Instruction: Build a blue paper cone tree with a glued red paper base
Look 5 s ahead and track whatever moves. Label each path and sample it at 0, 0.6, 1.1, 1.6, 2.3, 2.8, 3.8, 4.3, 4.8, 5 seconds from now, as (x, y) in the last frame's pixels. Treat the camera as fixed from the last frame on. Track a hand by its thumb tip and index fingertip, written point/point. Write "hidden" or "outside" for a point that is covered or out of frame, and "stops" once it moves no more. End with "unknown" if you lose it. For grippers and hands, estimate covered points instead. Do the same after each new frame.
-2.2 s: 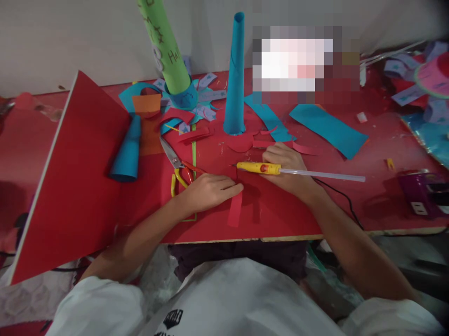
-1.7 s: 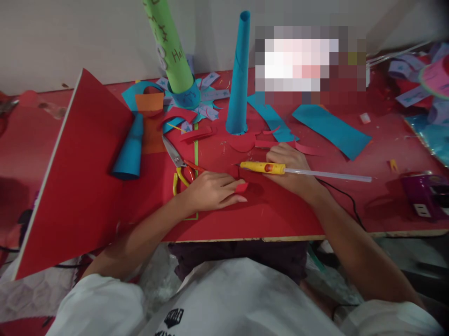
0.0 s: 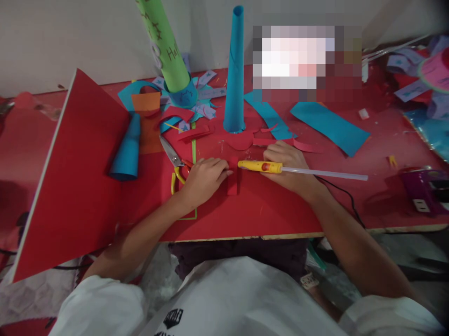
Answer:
yellow hot glue gun: (264, 167) (269, 164) (281, 154) (298, 138) stops
red paper strip: (232, 182) (233, 181) (235, 179) (235, 180) (236, 174) (235, 174) (230, 155) (230, 152) stops
left hand: (229, 172)/(224, 174) (224, 171)/(223, 175) (225, 170)/(224, 174) (227, 170)/(224, 176) (228, 172)/(225, 178) (228, 172)/(226, 176) (223, 160)/(221, 165) (221, 159)/(220, 164) stops
right hand: (258, 165)/(274, 168) (264, 165)/(278, 167) (270, 155)/(272, 152) (298, 144)/(300, 133) (245, 154)/(238, 159) (244, 155)/(238, 159) (238, 148)/(241, 151) (238, 142)/(241, 149) (226, 155)/(231, 146) (226, 154)/(231, 147)

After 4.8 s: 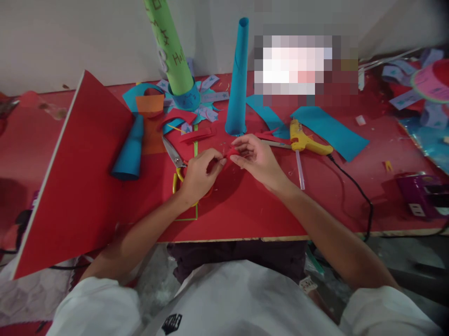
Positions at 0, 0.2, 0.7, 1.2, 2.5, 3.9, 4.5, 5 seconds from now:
left hand: (223, 160)/(222, 165) (222, 160)/(221, 165) (224, 161)/(223, 164) (223, 162)/(223, 163) (226, 164)/(224, 151) (223, 163)/(224, 160) stops
right hand: (229, 157)/(234, 148) (229, 156)/(233, 149) (227, 156)/(230, 157) (226, 156)/(231, 159) (231, 154)/(235, 157) (241, 141)/(248, 146) (235, 148)/(234, 153) (250, 137)/(240, 140)

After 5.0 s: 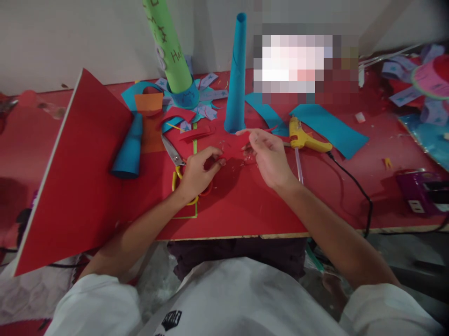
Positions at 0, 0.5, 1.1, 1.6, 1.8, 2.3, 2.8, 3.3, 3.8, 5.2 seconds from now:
red paper strip: (234, 143) (236, 142) (235, 142) (238, 143) (231, 142) (234, 152) (227, 139) (182, 134) hidden hidden
red paper strip: (272, 136) (272, 136) (272, 136) (272, 136) (272, 136) (272, 136) (272, 136) (272, 136) (267, 134) (286, 103)
left hand: (222, 160)/(222, 159) (221, 160)/(221, 159) (222, 159)/(220, 160) (222, 160)/(222, 160) (219, 157)/(218, 157) (220, 162)/(224, 160) (209, 149)/(214, 144) (184, 134)/(183, 127) (191, 134)/(196, 131) (197, 142)/(206, 135)
right hand: (248, 134)/(238, 137) (272, 121)/(250, 125) (261, 128)/(247, 127) (271, 122)/(255, 133) (246, 139)/(238, 141) (238, 144)/(236, 151) (249, 136)/(239, 148) (222, 172)/(219, 176) (267, 134)/(271, 137) (265, 129)/(262, 122)

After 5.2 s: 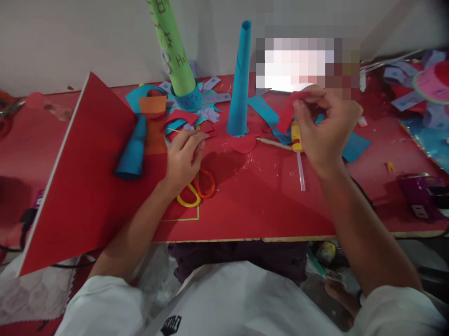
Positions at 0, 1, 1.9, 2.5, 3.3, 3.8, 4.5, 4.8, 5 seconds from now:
yellow hot glue gun: (297, 137) (300, 140) (337, 121) (296, 147) (377, 112) outside (334, 128) (305, 136) (302, 136)
red paper strip: (289, 107) (218, 163) (212, 156) (220, 168) (229, 147) (229, 147) (229, 147) (229, 147) (224, 165)
wide blue paper sheet: (354, 146) (354, 146) (309, 120) (278, 133) (293, 130) (360, 107) (339, 152) stops
left hand: (201, 145)/(209, 138) (221, 150)/(208, 152) (213, 142)/(210, 142) (218, 149)/(217, 136) (262, 144)/(266, 134) (305, 123)/(329, 95) (254, 155)/(266, 156) (205, 149)/(221, 151) (207, 164)/(226, 164)
right hand: (268, 133)/(265, 126) (316, 148)/(307, 137) (316, 127)/(311, 133) (285, 159)/(279, 157) (349, 118)/(335, 127) (412, 115)/(377, 131) (311, 132)/(301, 136) (293, 142)/(284, 144) (288, 143)/(281, 144)

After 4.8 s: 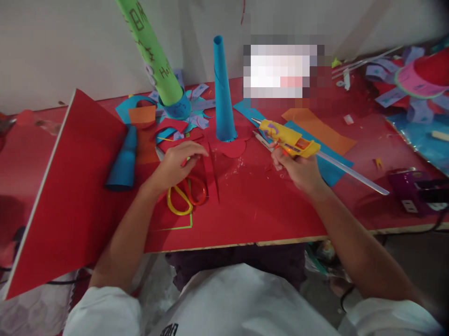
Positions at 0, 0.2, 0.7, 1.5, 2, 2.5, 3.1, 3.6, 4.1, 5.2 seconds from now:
yellow hot glue gun: (289, 140) (282, 140) (280, 142) (274, 147) (272, 150) (273, 150) (272, 148) (261, 159) (255, 170) (255, 172)
red paper strip: (211, 170) (212, 173) (212, 176) (211, 171) (207, 169) (198, 174) (213, 181) (231, 203) (234, 205) (247, 186)
left hand: (194, 157)/(210, 157) (198, 171)/(217, 170) (209, 179)/(218, 168) (210, 170)/(220, 159) (204, 167)/(216, 160) (202, 169)/(219, 168) (207, 169)/(218, 170) (229, 189)/(236, 191) (227, 188)/(236, 187) (239, 197)/(233, 187)
right hand: (277, 147)/(271, 148) (273, 148)/(269, 148) (272, 148)/(268, 149) (268, 153)/(266, 151) (268, 153)/(265, 152) (267, 153)/(266, 152) (267, 153)/(267, 151) (256, 164)/(262, 164) (251, 177)/(268, 175) (256, 173)/(272, 175)

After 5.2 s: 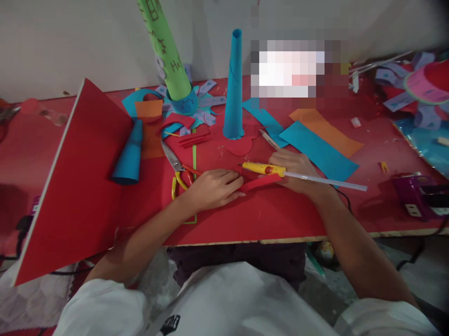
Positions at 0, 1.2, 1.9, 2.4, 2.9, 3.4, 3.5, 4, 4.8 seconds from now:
yellow hot glue gun: (266, 169) (272, 168) (292, 152) (302, 138) (295, 145) stops
red paper strip: (254, 184) (256, 181) (255, 179) (254, 190) (254, 187) (246, 185) (242, 181) (226, 167) (244, 177)
left hand: (245, 194)/(239, 184) (243, 192)/(237, 184) (242, 192)/(237, 184) (234, 186)/(235, 187) (233, 187)/(234, 187) (231, 181)/(233, 183) (228, 176)/(231, 178) (223, 169)/(225, 169) (236, 182)/(237, 183)
right hand: (262, 172)/(278, 174) (272, 171)/(277, 173) (277, 158)/(279, 149) (301, 149)/(300, 138) (324, 141)/(312, 129) (265, 141)/(254, 148) (265, 146)/(257, 166) (236, 155)/(235, 179) (239, 156)/(245, 161)

